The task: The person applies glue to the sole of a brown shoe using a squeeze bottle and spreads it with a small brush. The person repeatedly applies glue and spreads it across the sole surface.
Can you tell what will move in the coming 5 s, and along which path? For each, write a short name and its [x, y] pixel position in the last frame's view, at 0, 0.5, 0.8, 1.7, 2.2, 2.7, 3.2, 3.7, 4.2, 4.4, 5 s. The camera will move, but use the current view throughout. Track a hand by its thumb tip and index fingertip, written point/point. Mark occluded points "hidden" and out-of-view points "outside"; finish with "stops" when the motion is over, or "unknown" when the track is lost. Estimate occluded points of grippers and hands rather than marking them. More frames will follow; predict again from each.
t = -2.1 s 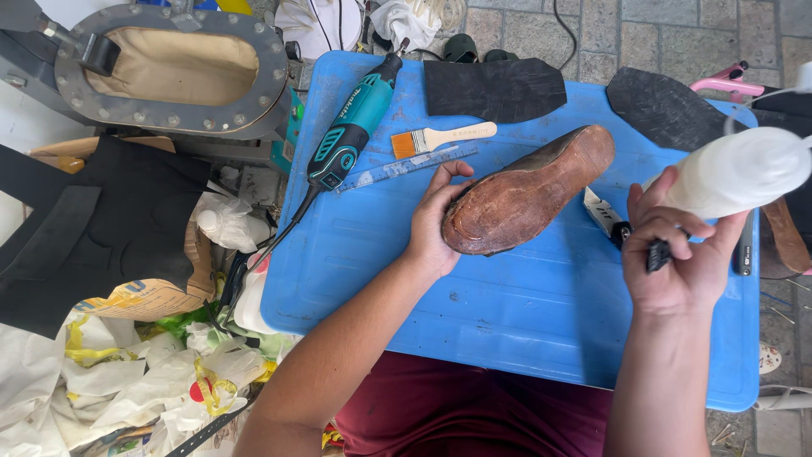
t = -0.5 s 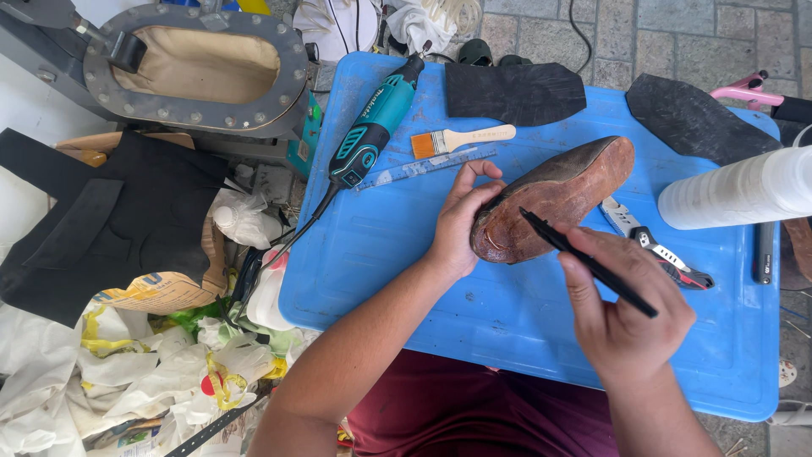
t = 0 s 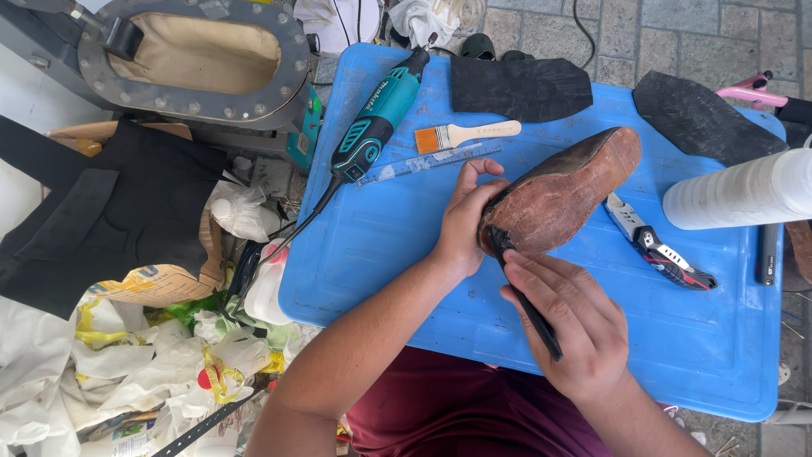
small black brush: [527, 298] [541, 288] [552, 271] [585, 271] [599, 234] [604, 234] [622, 222] [578, 233] [590, 248] [643, 226] [600, 202]
right hand: [501, 286]/[518, 263] [517, 277]/[529, 263] [530, 264]/[533, 253] [562, 263]/[557, 260] [577, 239]/[571, 244] [585, 238]/[581, 242] [601, 230]/[598, 226] [572, 232]/[584, 223] [583, 243]/[592, 242] [627, 226]/[644, 221] [606, 209]/[618, 179]

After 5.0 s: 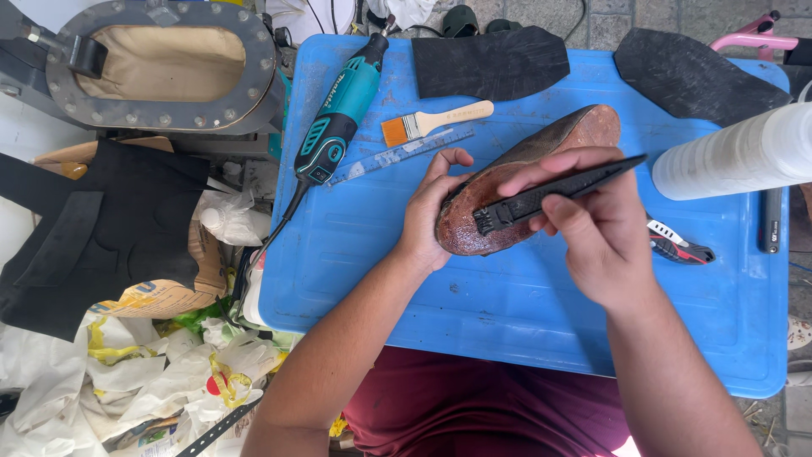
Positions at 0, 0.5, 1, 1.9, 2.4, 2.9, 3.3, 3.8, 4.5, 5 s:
brown leather shoe: [523, 171] [525, 173] [532, 181] [537, 186] [535, 186] [534, 183] [528, 195] [535, 214] [556, 213] [563, 201]
small black brush: [558, 192] [586, 188] [626, 188] [632, 222] [586, 233] [581, 240] [706, 242] [646, 283] [653, 272] [683, 240]
left hand: [460, 176]/[468, 160] [463, 177]/[471, 160] [470, 182]/[476, 165] [475, 182]/[480, 166] [471, 181]/[478, 166] [468, 181]/[477, 165] [467, 193]/[477, 191] [493, 249]/[483, 223] [538, 313]/[498, 227] [532, 293]/[505, 210]
right hand: [566, 198]/[573, 166] [573, 192]/[596, 171] [606, 186]/[638, 175] [611, 217]/[646, 210] [568, 233]/[599, 218] [572, 239]/[603, 224] [716, 240]/[723, 233] [650, 268]/[641, 263] [648, 268]/[642, 258] outside/[706, 156]

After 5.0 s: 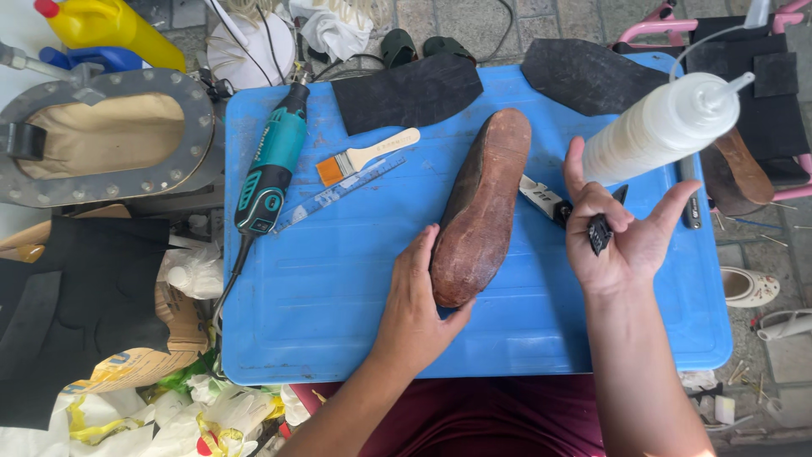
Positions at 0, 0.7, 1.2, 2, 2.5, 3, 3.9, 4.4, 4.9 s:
white squeeze glue bottle: [658, 131] [600, 188] [572, 215] [578, 208] [627, 158] [639, 130] [657, 116] stops
small black brush: [603, 226] [637, 229] [612, 257] [646, 228] [666, 211] [675, 184] [606, 202] [593, 202] [557, 183]
left hand: [474, 299]/[428, 227] [475, 302]/[415, 227] [474, 303]/[408, 226] stops
right hand: [716, 174]/[608, 144] [594, 227]/[613, 177] [549, 257]/[589, 186] [552, 248]/[601, 174] [601, 189]/[654, 148] [625, 154]/[661, 137] [672, 139]/[578, 144] [641, 169]/[603, 177] [539, 182]/[550, 170]

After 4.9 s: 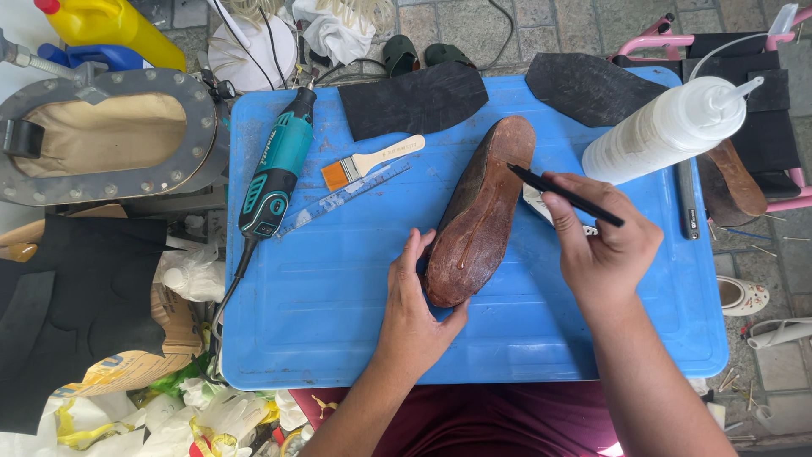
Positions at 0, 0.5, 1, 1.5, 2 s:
small black brush: [566, 194] [568, 186] [531, 206] [511, 266] [508, 278]
right hand: [547, 193]/[559, 181] [551, 189]/[565, 177] [519, 209]/[542, 205] [488, 273]/[508, 259] [499, 282]/[510, 268]

